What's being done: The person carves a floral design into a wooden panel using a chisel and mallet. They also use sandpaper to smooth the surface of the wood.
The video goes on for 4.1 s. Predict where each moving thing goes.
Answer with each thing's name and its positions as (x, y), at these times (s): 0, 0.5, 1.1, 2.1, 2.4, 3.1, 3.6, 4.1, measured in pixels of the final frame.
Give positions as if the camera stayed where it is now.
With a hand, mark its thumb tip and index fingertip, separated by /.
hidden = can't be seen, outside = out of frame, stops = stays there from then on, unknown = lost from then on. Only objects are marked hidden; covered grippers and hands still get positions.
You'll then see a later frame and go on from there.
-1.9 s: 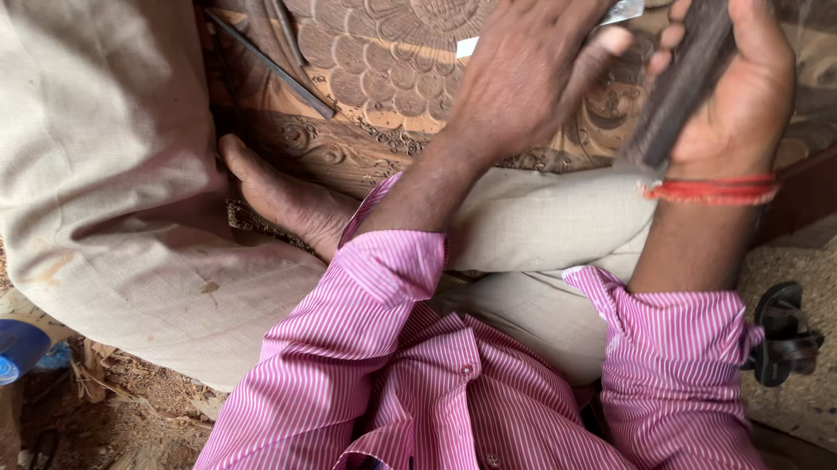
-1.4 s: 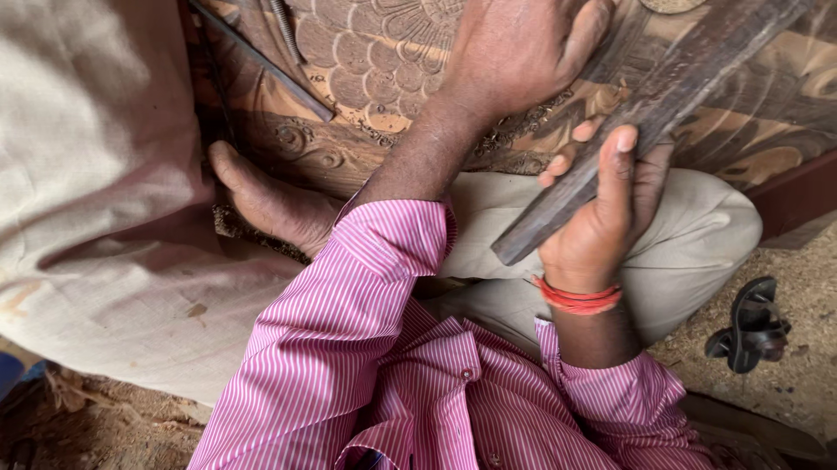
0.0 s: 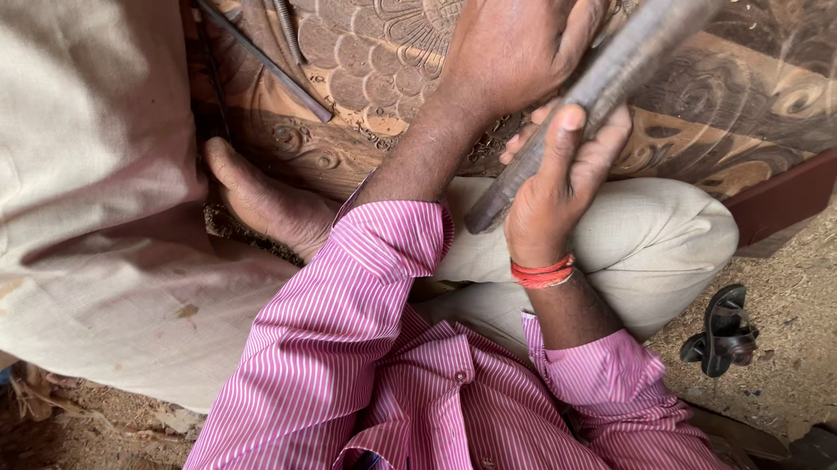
dark wooden mallet stick: (602, 85) (625, 90) (583, 83) (584, 68) (594, 70) (807, 92) (763, 97) (763, 97)
flat silver chisel: hidden hidden hidden hidden hidden (356, 62) (366, 120) (366, 120)
left hand: (599, 5)/(583, 9) (581, 30)/(552, 48) (581, 6)/(553, 27) outside outside (443, 6)/(411, 10) (572, 125)/(580, 86) (476, 91)/(456, 52)
right hand: (578, 113)/(593, 93) (612, 104)/(608, 89) (553, 117)/(588, 85) (562, 111)/(606, 75) (567, 106)/(604, 72) (729, 62)/(760, 64) (737, 15)/outside outside

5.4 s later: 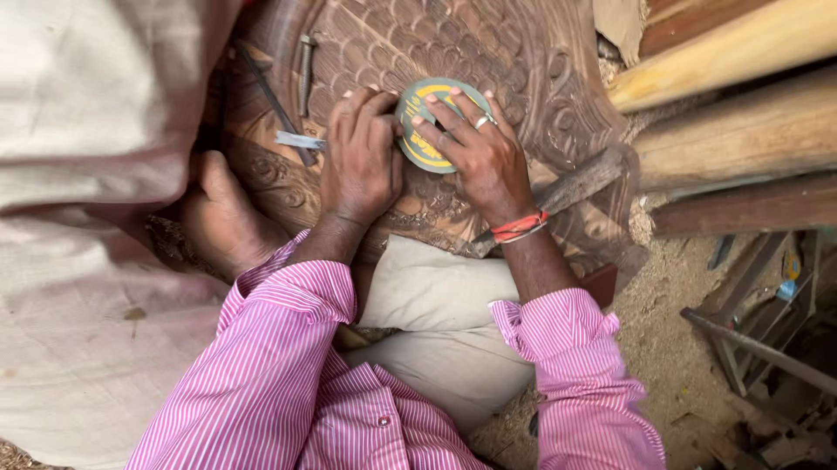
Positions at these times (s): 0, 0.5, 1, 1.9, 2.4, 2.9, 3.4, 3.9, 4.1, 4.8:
round sanding disc with green and yellow label: (442, 124) (440, 118) (442, 121) (451, 132) (439, 123) (455, 79) (461, 98) (460, 84) (446, 122) (449, 139)
left hand: (392, 136)/(392, 115) (395, 140)/(396, 111) (394, 140)/(398, 106) (393, 141)/(402, 98) (384, 139)/(389, 109) (390, 132)/(383, 110) (385, 124)/(381, 105) (386, 132)/(379, 115) (384, 136)/(380, 121) (386, 129)/(388, 107)
right hand: (455, 140)/(415, 112) (444, 140)/(410, 117) (437, 141)/(417, 117) (464, 150)/(431, 120) (449, 149)/(435, 101) (461, 119)/(464, 87) (465, 124)/(469, 114) (456, 127)/(463, 132) (454, 142)/(448, 115) (462, 141)/(432, 108)

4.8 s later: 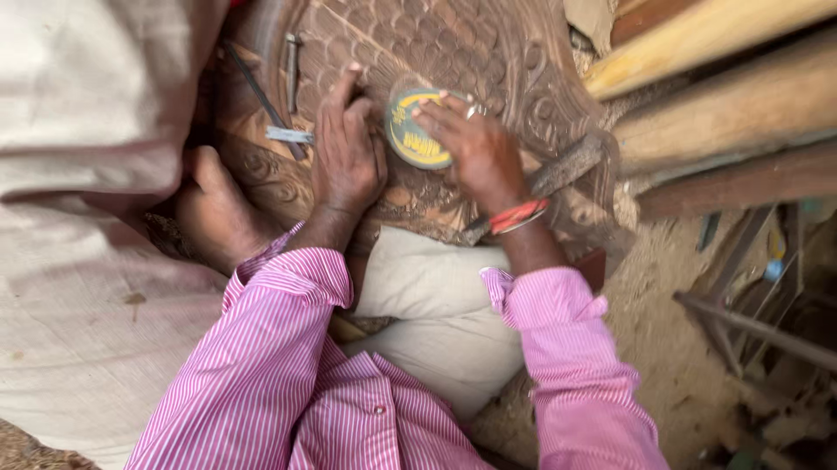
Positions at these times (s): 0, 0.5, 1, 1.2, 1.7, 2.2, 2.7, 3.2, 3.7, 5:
round sanding disc with green and yellow label: (429, 127) (416, 100) (424, 122) (419, 104) (425, 122) (424, 145) (428, 138) (425, 109) (417, 133) (446, 129)
left hand: (366, 121)/(366, 98) (361, 125)/(364, 82) (360, 126)/(365, 78) (360, 124)/(364, 79) (367, 120)/(367, 77) (379, 116)/(375, 73) (387, 111)/(381, 67) (391, 110)/(385, 64) (383, 115)/(377, 73) (363, 146)/(356, 127)
right hand: (442, 129)/(409, 97) (453, 128)/(413, 101) (440, 141)/(402, 103) (445, 140)/(412, 103) (448, 134)/(413, 111) (442, 151)/(415, 120) (450, 146)/(422, 116) (447, 126)/(418, 95) (428, 152)/(407, 123) (395, 157)/(425, 108)

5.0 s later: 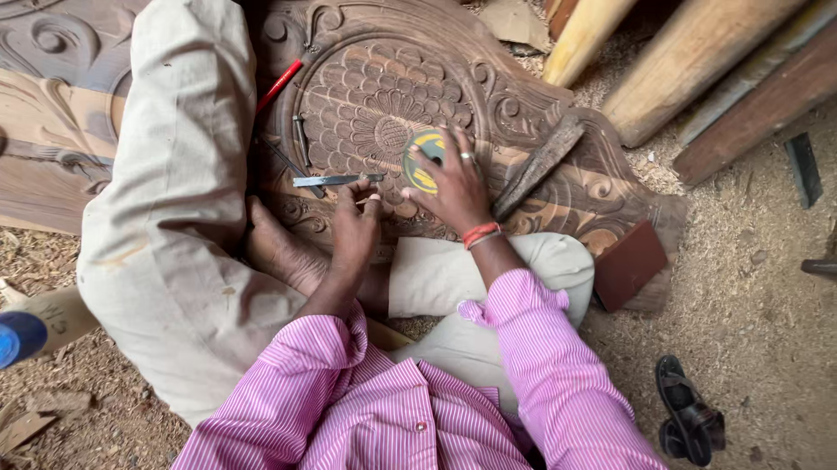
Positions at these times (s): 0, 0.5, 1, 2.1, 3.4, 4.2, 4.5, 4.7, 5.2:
round sanding disc with green and yellow label: (433, 161) (405, 118) (456, 135) (478, 121) (520, 89) (536, 90) stops
left hand: (374, 194)/(367, 183) (364, 185)/(362, 171) (360, 172)/(363, 161) (371, 171)/(374, 162) (390, 189)/(392, 183) (392, 178)/(412, 192) (384, 195)/(429, 206) (406, 199)/(410, 194) (346, 162)/(340, 159)
right hand: (401, 195)/(411, 152) (391, 181)/(392, 140) (399, 182)/(394, 140) (427, 156)/(468, 125) (457, 113)/(480, 104) (418, 196)/(422, 173) (454, 168)/(461, 142) (502, 145)/(515, 128) (524, 141)/(580, 126)

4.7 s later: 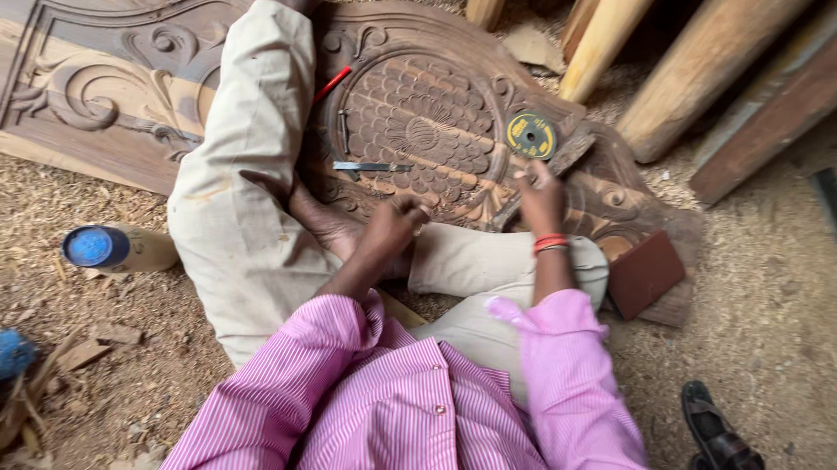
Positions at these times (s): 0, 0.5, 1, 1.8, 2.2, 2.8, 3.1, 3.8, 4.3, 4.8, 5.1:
dark wooden mallet stick: (549, 172) (549, 172) (577, 154) (540, 178) (518, 217) (644, 218) (679, 213) (562, 211) (533, 220) (513, 201) (516, 201)
flat silver chisel: (371, 167) (371, 167) (360, 136) (334, 68) (324, 91) (367, 86) (416, 44) (322, 89) (319, 93) (325, 118) (332, 129)
left hand: (427, 209)/(430, 207) (379, 176)/(374, 173) (385, 133)/(381, 131) (336, 67)/(339, 59) (335, 96)/(331, 82) (366, 76)/(370, 72) (414, 47)/(419, 32) (329, 98)/(323, 80) (329, 99)/(325, 87) (341, 129)/(338, 124) (341, 151)/(336, 145)
right hand: (516, 175)/(529, 163) (537, 177)/(590, 168) (575, 154)/(584, 148) (560, 169)/(549, 167) (531, 202)/(521, 186) (636, 182)/(599, 142) (643, 183)/(599, 125) (540, 217)/(537, 195) (524, 225)/(522, 216) (504, 218)/(513, 183) (512, 220)/(521, 186)

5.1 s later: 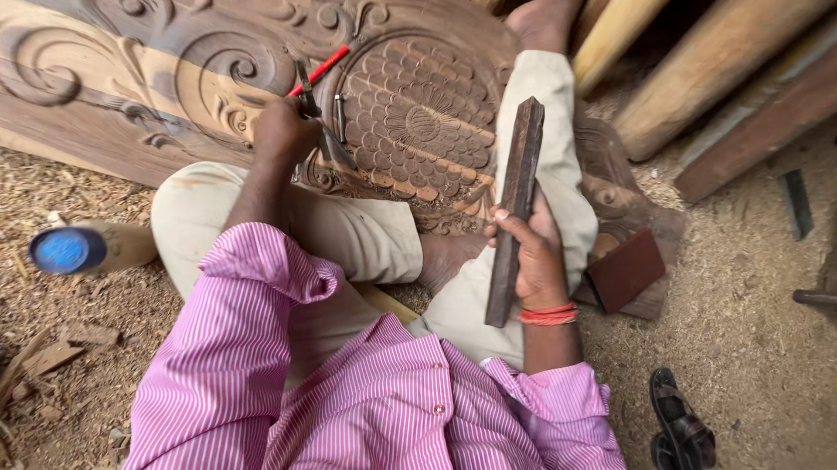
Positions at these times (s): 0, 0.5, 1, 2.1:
dark wooden mallet stick: (514, 211) (502, 174) (529, 191) (500, 179)
flat silver chisel: (309, 98) (283, 94) (281, 98) (276, 111)
thin dark chisel: (317, 124) (317, 124) (317, 124) (385, 44)
left hand: (318, 122)/(313, 114) (293, 116)/(288, 110) (282, 119)/(276, 117) (346, 104)/(337, 103)
right hand: (501, 217)/(512, 178) (499, 182)/(492, 163) (518, 184)/(518, 169) (496, 176)/(490, 166)

